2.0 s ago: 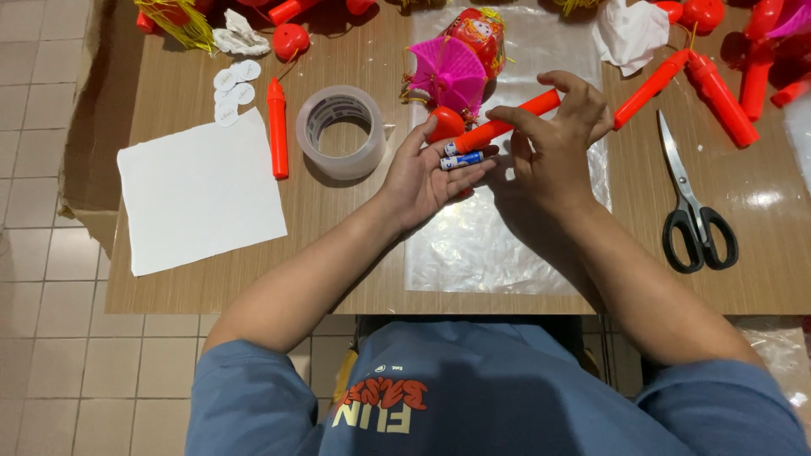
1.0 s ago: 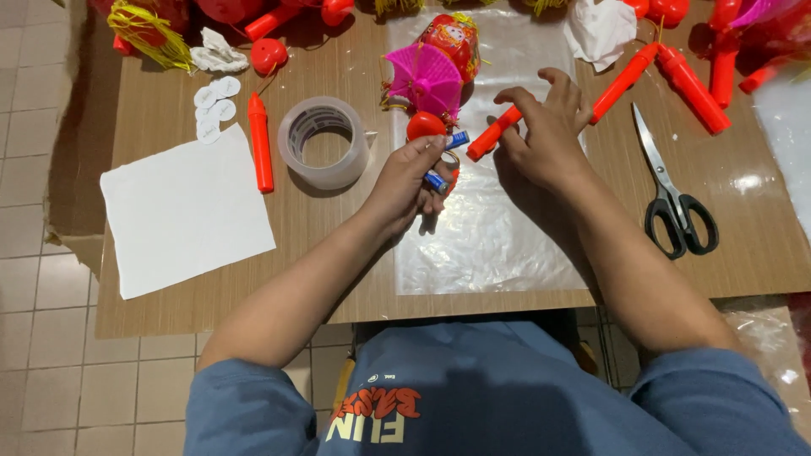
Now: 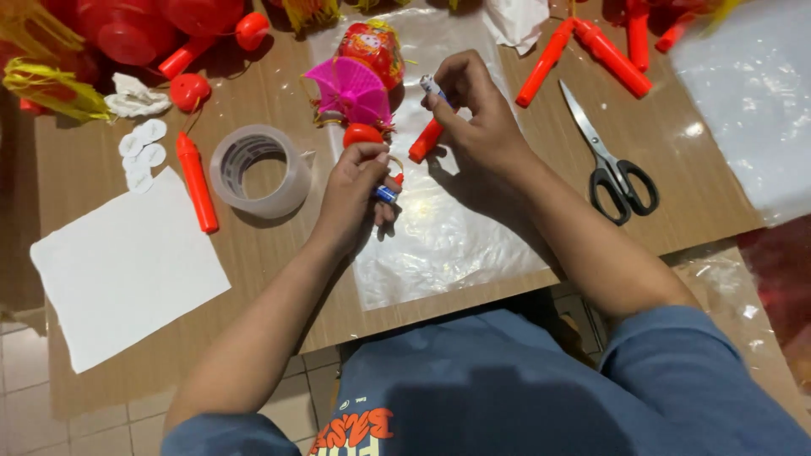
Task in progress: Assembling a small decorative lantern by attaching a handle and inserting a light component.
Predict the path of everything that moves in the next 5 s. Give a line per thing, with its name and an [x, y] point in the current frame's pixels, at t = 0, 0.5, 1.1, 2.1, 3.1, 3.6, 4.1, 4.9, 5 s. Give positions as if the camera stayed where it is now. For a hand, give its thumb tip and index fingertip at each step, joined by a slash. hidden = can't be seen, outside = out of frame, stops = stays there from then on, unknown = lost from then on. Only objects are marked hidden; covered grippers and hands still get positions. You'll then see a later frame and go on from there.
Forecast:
blue and white battery: [385, 194] [385, 176] [378, 161] [380, 165] [613, 4] [600, 29] [580, 36] [573, 50] [573, 50]
blue and white battery: [433, 90] [525, 52] [584, 28] [567, 78] stops
left hand: [385, 157]/[389, 154] [373, 171]/[375, 149] [386, 165]/[370, 143] [398, 175]/[379, 129] [398, 198]/[401, 202] [402, 199]/[410, 195] [400, 203]/[405, 201] [387, 175]/[381, 156] [387, 172]/[380, 153]
right hand: [431, 96]/[440, 85] [589, 2]/outside [576, 33]/[591, 21] [413, 180]/[403, 140] [589, 19]/outside [583, 46]/[598, 34] [562, 56]/[582, 33] [427, 154]/[423, 133] [424, 155]/[416, 134]

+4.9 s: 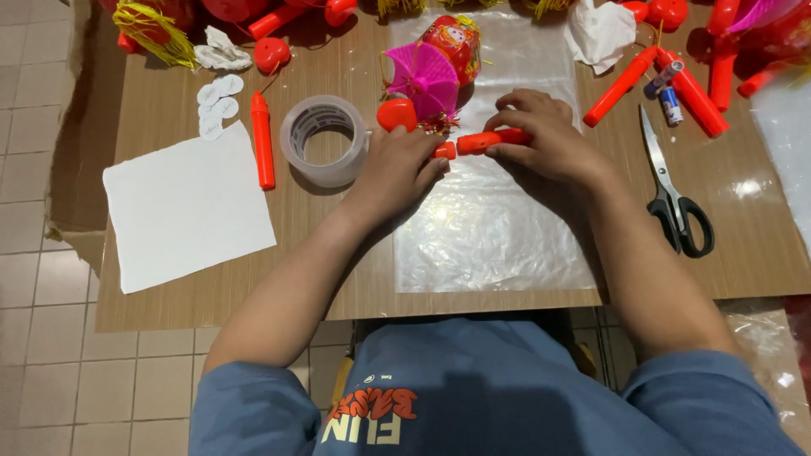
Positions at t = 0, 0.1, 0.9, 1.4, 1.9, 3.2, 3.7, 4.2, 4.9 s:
left hand: [449, 164]/[446, 145] [449, 161]/[445, 142] [443, 147]/[441, 149] [439, 141]/[433, 156] [440, 136]/[435, 158] [459, 163]/[459, 140] [458, 162]/[459, 139] [458, 161]/[459, 137] [457, 158]/[458, 130]
right hand: [489, 153]/[490, 131] [487, 152]/[483, 130] [491, 148]/[480, 124] [485, 148]/[477, 128] [485, 145]/[481, 130] [490, 164]/[486, 143] [491, 170]/[487, 142] stops

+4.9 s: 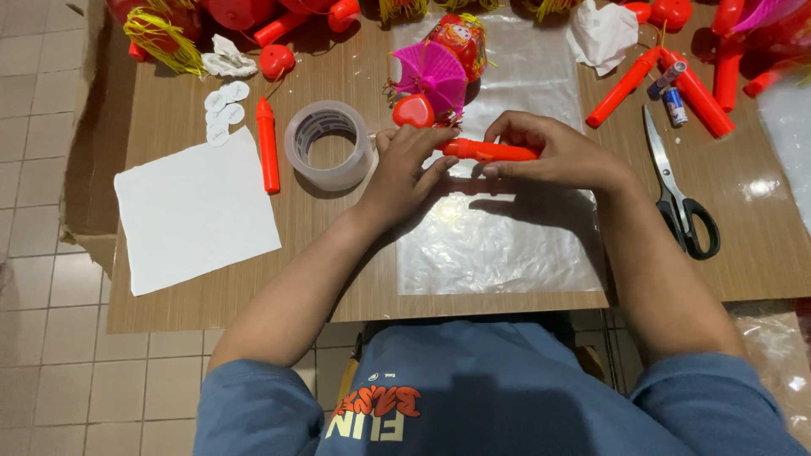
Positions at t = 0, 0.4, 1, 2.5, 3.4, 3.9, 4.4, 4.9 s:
right hand: [488, 174]/[481, 148] [492, 157]/[484, 163] [492, 161]/[482, 167] [492, 177]/[484, 168] [494, 167]/[487, 150] [499, 163]/[497, 135] [498, 148]/[494, 135] [493, 152]/[489, 151]

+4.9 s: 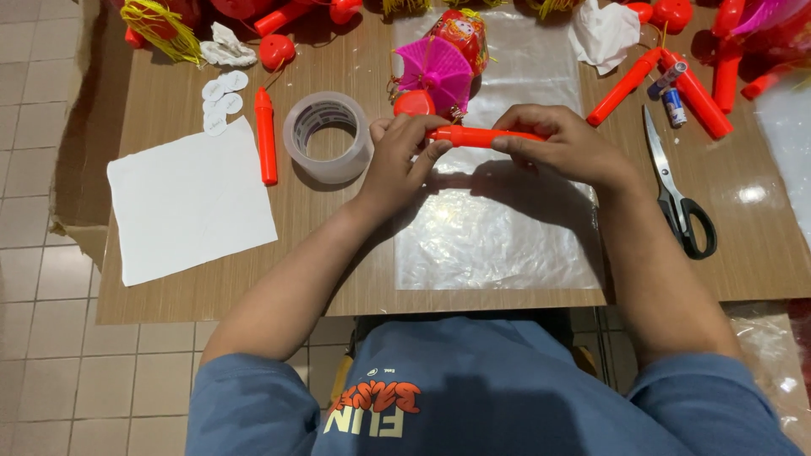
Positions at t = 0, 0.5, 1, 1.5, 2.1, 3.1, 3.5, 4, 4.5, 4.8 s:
red tubular lantern handle: [492, 138] [497, 142] [559, 79] [555, 91] [536, 75] [536, 113] [510, 155] [482, 200] stops
red lantern with pink roof: [442, 63] [442, 63] [468, 93] [473, 154] [463, 141] [460, 135] [461, 142] [476, 152] [461, 131] [461, 129]
left hand: [452, 143]/[452, 121] [456, 148]/[459, 120] [472, 175]/[408, 86] [466, 200]/[438, 108] [461, 190]/[428, 118] [456, 180]/[458, 107] [454, 181]/[469, 118] [461, 194]/[466, 119] [452, 169]/[442, 103] [451, 170]/[440, 103]
right hand: [495, 147]/[491, 145] [494, 164]/[483, 143] [573, 92]/[546, 74] [579, 97]/[521, 103] [542, 81]/[521, 85] [530, 91]/[549, 50] [510, 114]/[509, 106] [537, 88]/[537, 74] [575, 71]/[587, 44] [566, 76]/[587, 50]

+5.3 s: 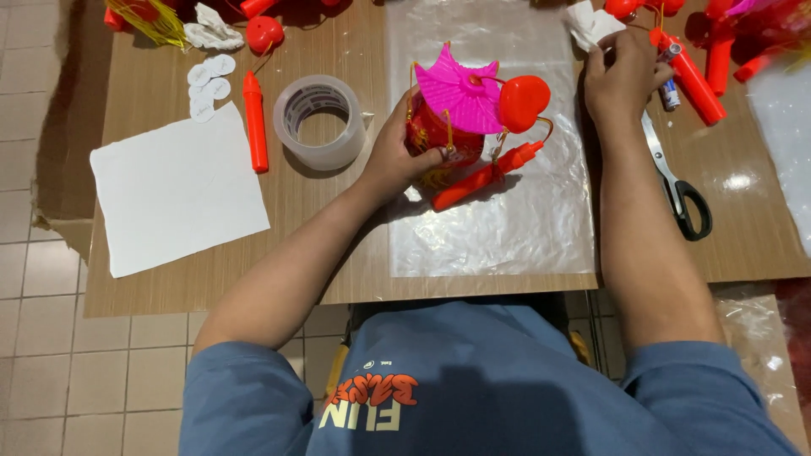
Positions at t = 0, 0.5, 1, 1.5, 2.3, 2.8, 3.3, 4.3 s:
red tubular lantern handle: [484, 177] [475, 166] [472, 165] [480, 150] [564, 109] [569, 112] [485, 111] [418, 135]
red lantern with pink roof: [454, 108] [452, 95] [445, 87] [438, 77] [456, 94] [448, 93] [441, 90] [424, 70]
crumpled white tissue: [592, 25] [538, 40] [544, 52] [556, 88] [585, 80] [592, 88] [545, 111] [561, 101]
left hand: [447, 151]/[433, 86] [445, 151]/[425, 74] [444, 140]/[413, 71] [442, 135]/[399, 70] [450, 150]/[420, 70] [428, 133]/[429, 76] [467, 154]/[455, 88] [436, 146]/[434, 144]
right hand: [598, 50]/[601, 55] [557, 68]/[566, 69] [559, 70]/[571, 77] [520, 75]/[540, 85] [570, 38]/[564, 67] [573, 38]/[561, 62] [526, 63]/[512, 88] [573, 60]/[519, 81]

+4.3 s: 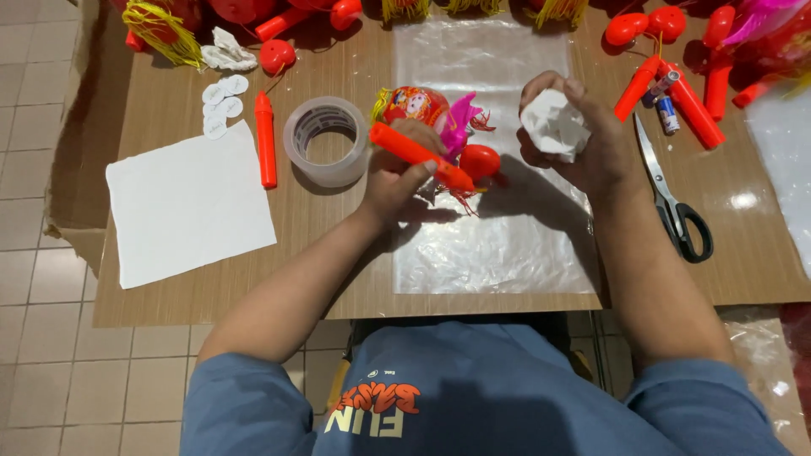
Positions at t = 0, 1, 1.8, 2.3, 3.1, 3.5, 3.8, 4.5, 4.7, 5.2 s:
red tubular lantern handle: [418, 155] [417, 145] [473, 92] [468, 150] [455, 149] [449, 141] [464, 129] [494, 127] [514, 128] [481, 140]
crumpled white tissue: [555, 124] [452, 111] [404, 80] [420, 109] [411, 151] [405, 119] [390, 96] [448, 111] [457, 118] [456, 123]
left hand: [438, 162]/[436, 160] [430, 139]/[440, 138] [428, 150]/[421, 118] [455, 154]/[449, 135] [437, 136]/[415, 162] [411, 115]/[409, 136] [418, 125]/[412, 118] [454, 160]/[451, 149] [448, 158]/[442, 159] [458, 161]/[461, 126]
right hand: [570, 83]/[519, 101] [477, 144]/[498, 138] [482, 130]/[485, 111] [449, 169]/[445, 141] [465, 157]/[465, 137] [470, 148]/[473, 133] [479, 140]/[486, 115] [487, 119]/[488, 129] [491, 118]/[490, 132] [491, 118]/[495, 140]

